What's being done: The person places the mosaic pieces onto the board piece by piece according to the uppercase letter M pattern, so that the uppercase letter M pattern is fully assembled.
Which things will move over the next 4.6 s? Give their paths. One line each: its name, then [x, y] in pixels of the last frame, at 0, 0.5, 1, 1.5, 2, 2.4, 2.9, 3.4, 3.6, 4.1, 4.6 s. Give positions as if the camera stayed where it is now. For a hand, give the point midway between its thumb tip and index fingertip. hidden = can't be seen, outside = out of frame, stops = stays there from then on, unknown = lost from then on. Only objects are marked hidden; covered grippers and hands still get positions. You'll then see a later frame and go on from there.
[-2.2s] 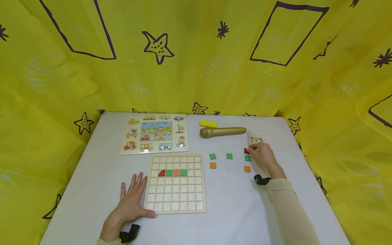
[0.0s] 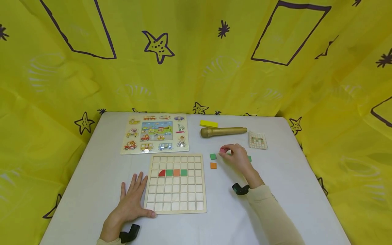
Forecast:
red quarter-circle mosaic piece: [223, 150] [211, 156] [199, 165] [192, 171] stops
right hand: [224, 152] [212, 158] [199, 168] [192, 173] [191, 173] [191, 174] [191, 174] [200, 164] [208, 159] [218, 155] [216, 157]

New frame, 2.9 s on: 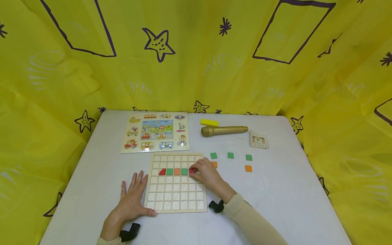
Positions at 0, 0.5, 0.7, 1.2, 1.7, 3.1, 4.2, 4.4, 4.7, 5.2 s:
green square mosaic piece: [214, 155] [214, 155] [214, 155] [214, 155] [213, 155] [210, 154] [185, 167] [178, 170] [170, 173] [163, 178]
right hand: [192, 173] [200, 164] [208, 159] [218, 155] [217, 156] [214, 155] [187, 168] [181, 172] [173, 175] [166, 180]

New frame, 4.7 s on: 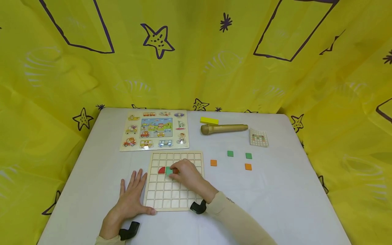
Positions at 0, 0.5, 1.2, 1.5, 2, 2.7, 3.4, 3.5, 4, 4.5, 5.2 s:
green square mosaic piece: [169, 171] [162, 176] stops
green square mosaic piece: [230, 154] [230, 154] [230, 154] [230, 154] [230, 154] [230, 154] [230, 154] [230, 154] [231, 153] [231, 152] [226, 147]
right hand: [172, 174] [165, 179] [164, 181] [164, 181] [165, 177] [202, 153] [230, 151] [231, 152] [233, 154] [234, 152] [228, 148]

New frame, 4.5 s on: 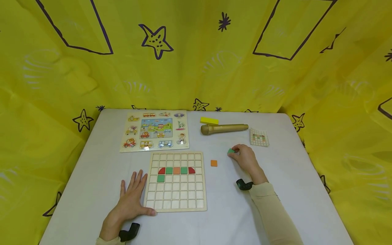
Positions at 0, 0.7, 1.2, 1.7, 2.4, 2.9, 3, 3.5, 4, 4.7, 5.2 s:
green square mosaic piece: [231, 152] [226, 147] [211, 147] [194, 156] [179, 172] [176, 177] stops
right hand: [234, 152] [228, 148] [213, 148] [195, 157] [180, 173] [177, 180] [177, 180] [177, 180] [177, 180] [179, 178] [201, 161]

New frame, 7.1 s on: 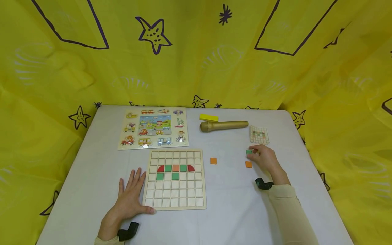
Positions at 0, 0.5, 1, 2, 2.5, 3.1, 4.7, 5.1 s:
green square mosaic piece: [249, 152] [249, 153] [248, 150] [231, 145] [209, 159] [193, 174] stops
right hand: [252, 152] [252, 153] [251, 151] [233, 147] [211, 161] [194, 176] [192, 178] [197, 170]

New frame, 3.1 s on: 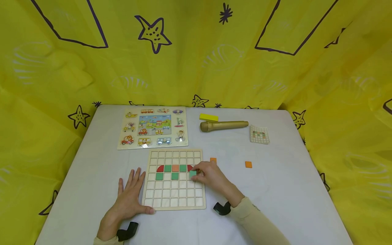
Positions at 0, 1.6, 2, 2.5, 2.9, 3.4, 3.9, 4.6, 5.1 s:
orange square mosaic piece: [213, 160] [213, 160] [213, 160] [213, 160] [213, 161] [213, 161] [214, 160] [213, 155] [201, 154]
right hand: [194, 176] [191, 178] [197, 170] [219, 155] [218, 160] [217, 162] [218, 161] [217, 156] [205, 154]

